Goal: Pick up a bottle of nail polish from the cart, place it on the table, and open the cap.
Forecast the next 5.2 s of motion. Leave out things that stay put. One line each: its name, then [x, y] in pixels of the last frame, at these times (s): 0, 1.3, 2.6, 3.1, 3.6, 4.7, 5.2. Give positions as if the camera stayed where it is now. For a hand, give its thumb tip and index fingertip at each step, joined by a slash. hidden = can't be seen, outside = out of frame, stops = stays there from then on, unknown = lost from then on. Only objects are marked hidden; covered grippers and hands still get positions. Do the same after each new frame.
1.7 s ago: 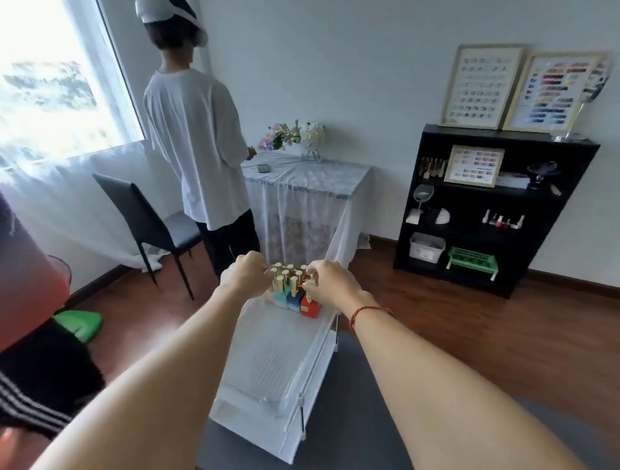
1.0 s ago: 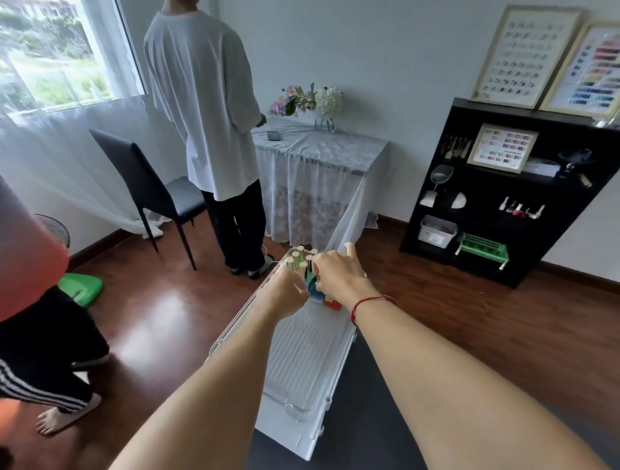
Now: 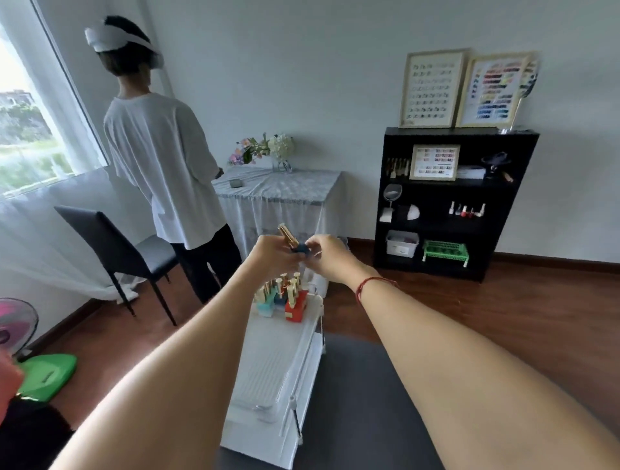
blue nail polish bottle: [303, 250] [412, 393] [412, 439] [412, 436] [412, 435] [409, 425] [411, 428]
gold cap with brush: [288, 235] [407, 377] [413, 446] [413, 436] [411, 425] [411, 424] [408, 431]
left hand: [301, 259]/[300, 257] [412, 371]/[412, 376] [418, 447]/[418, 440] [418, 447]/[418, 434] [414, 439]/[422, 431] [421, 432]/[410, 430] [415, 431]/[418, 413]
right hand: [301, 257]/[302, 251] [400, 404]/[408, 406] [402, 433]/[415, 430] [406, 430]/[410, 426] [424, 437]/[419, 417] [400, 449]/[401, 431] [400, 449]/[400, 434]

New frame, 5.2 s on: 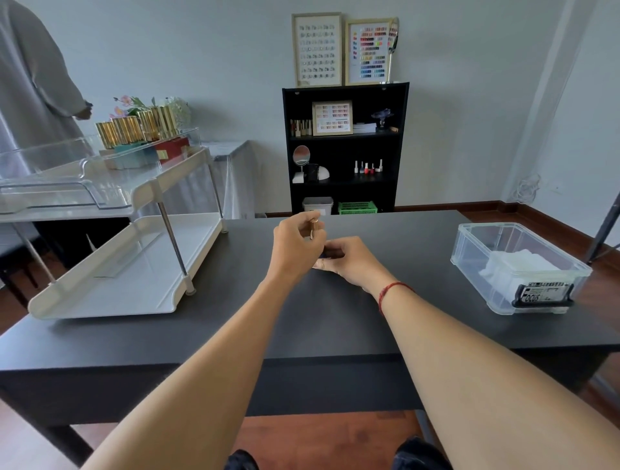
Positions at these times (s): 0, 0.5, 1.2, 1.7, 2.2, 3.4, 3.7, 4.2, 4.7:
blue nail polish bottle: [322, 255] [322, 252] [318, 252] [316, 253] [322, 252] [333, 247] stops
gold cap with brush: [312, 230] [316, 226] [311, 215] [299, 204] [301, 208] [300, 237] [299, 243] [298, 246] [297, 249]
left hand: [319, 228]/[321, 214] [315, 237]/[320, 232] [319, 224]/[311, 220] [309, 209]/[302, 209] [306, 215]/[303, 214] [305, 245]/[305, 235] [305, 248]/[303, 237] [305, 250]/[298, 238] [306, 261]/[297, 246]
right hand: [309, 264]/[309, 255] [310, 261]/[311, 250] [311, 261]/[312, 249] [310, 263]/[312, 249] [317, 260]/[316, 247] [330, 254]/[335, 243] [331, 255]/[335, 236] [327, 259]/[332, 243] [326, 261]/[333, 244]

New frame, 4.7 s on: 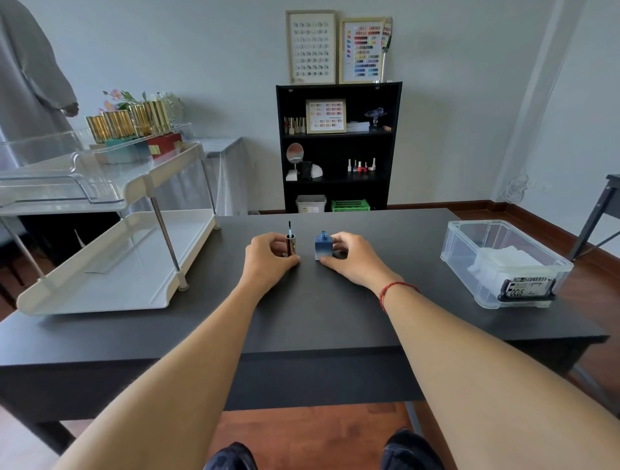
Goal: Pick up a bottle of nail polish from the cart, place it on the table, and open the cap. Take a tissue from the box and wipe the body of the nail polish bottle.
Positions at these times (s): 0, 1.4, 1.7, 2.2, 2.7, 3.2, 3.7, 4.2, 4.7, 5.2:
small white tissue: hidden hidden hidden [478, 235] [489, 218] [373, 222] [355, 237] [342, 238] [340, 238] [347, 240]
left hand: [299, 258]/[290, 242] [431, 271]/[410, 271] [430, 271]/[410, 261] [430, 272]/[410, 256] [431, 273]/[413, 263] [338, 262]/[343, 280] [336, 259]/[321, 249] [335, 251]/[324, 239] [333, 251]/[328, 244] [338, 251]/[329, 246]
right hand: [319, 257]/[326, 240] [493, 246]/[477, 250] [487, 247]/[473, 240] [495, 225]/[477, 225] [490, 210]/[483, 212] [388, 199]/[376, 201] [370, 220]/[361, 222] [352, 224]/[347, 225] [337, 234]/[334, 243] [347, 231]/[342, 230]

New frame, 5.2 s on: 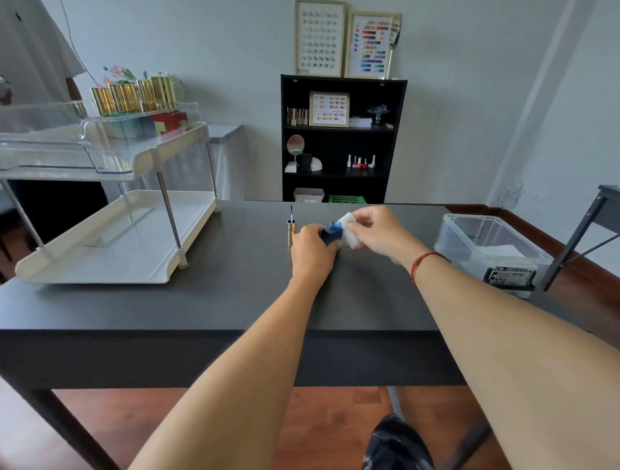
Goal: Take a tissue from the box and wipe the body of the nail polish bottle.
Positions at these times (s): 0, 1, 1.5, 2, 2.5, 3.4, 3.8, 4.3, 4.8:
blue nail polish bottle: [331, 235] [337, 236] [338, 238] stops
left hand: [337, 239]/[329, 234] [349, 239]/[335, 236] [346, 243]/[338, 231] [352, 241]/[340, 239] [349, 243]/[337, 249] [351, 242]/[340, 241] [350, 242]/[339, 244] stops
right hand: [348, 220]/[343, 219] [359, 216]/[352, 215] [356, 212]/[349, 219] [358, 214]/[354, 220] [356, 214]/[351, 220] [361, 213]/[355, 216] [358, 220]/[356, 218] [360, 222]/[357, 215] [350, 229]/[347, 227]

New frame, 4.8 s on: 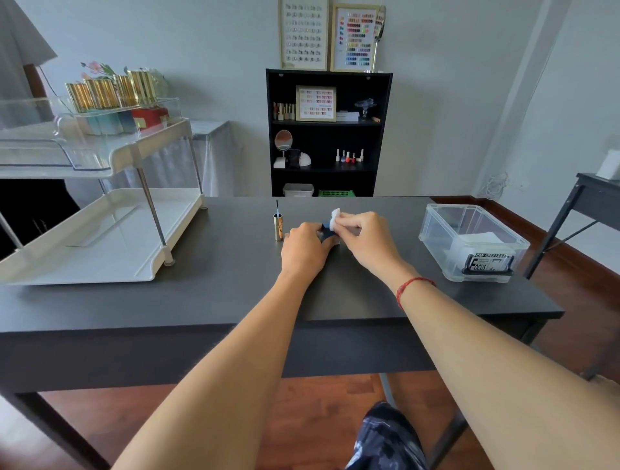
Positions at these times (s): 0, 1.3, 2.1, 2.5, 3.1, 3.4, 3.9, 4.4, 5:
left hand: [335, 234]/[327, 239] [335, 234]/[325, 238] [336, 234]/[324, 243] [336, 234]/[325, 241] [336, 232]/[324, 238] [334, 232]/[324, 237] [341, 233]/[323, 246] [334, 234]/[326, 226] [343, 235]/[323, 227]
right hand: [335, 222]/[332, 219] [342, 212]/[340, 206] [335, 217]/[334, 216] [332, 214]/[330, 210] [339, 207]/[333, 207] [343, 206]/[339, 203] [346, 204]/[343, 203] [338, 208]/[335, 207] [350, 205]/[350, 200]

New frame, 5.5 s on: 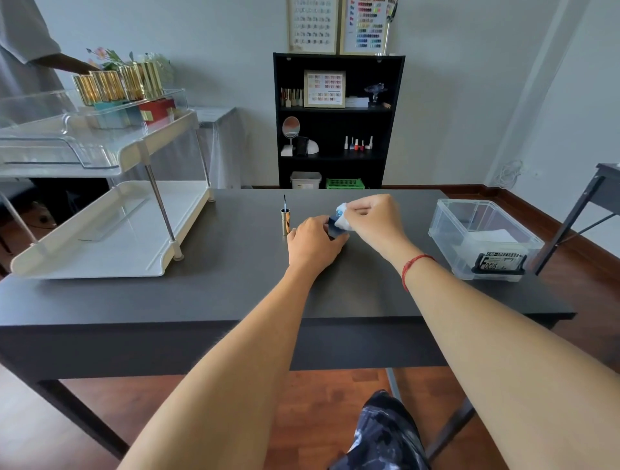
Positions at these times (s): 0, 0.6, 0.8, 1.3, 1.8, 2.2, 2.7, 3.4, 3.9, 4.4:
left hand: [345, 230]/[337, 228] [345, 231]/[338, 232] [346, 231]/[338, 231] [344, 230]/[338, 227] [351, 231]/[327, 216] [345, 230]/[331, 232] [338, 228]/[332, 236] [340, 231]/[329, 225] [344, 231]/[333, 228] [341, 230]/[327, 230]
right hand: [350, 212]/[347, 206] [340, 216]/[342, 211] [350, 210]/[351, 204] [340, 217]/[344, 214] [344, 209]/[344, 202] [339, 209]/[342, 209] [336, 218]/[336, 219] [339, 218]/[338, 220] [341, 213]/[343, 211] [343, 211]/[342, 208]

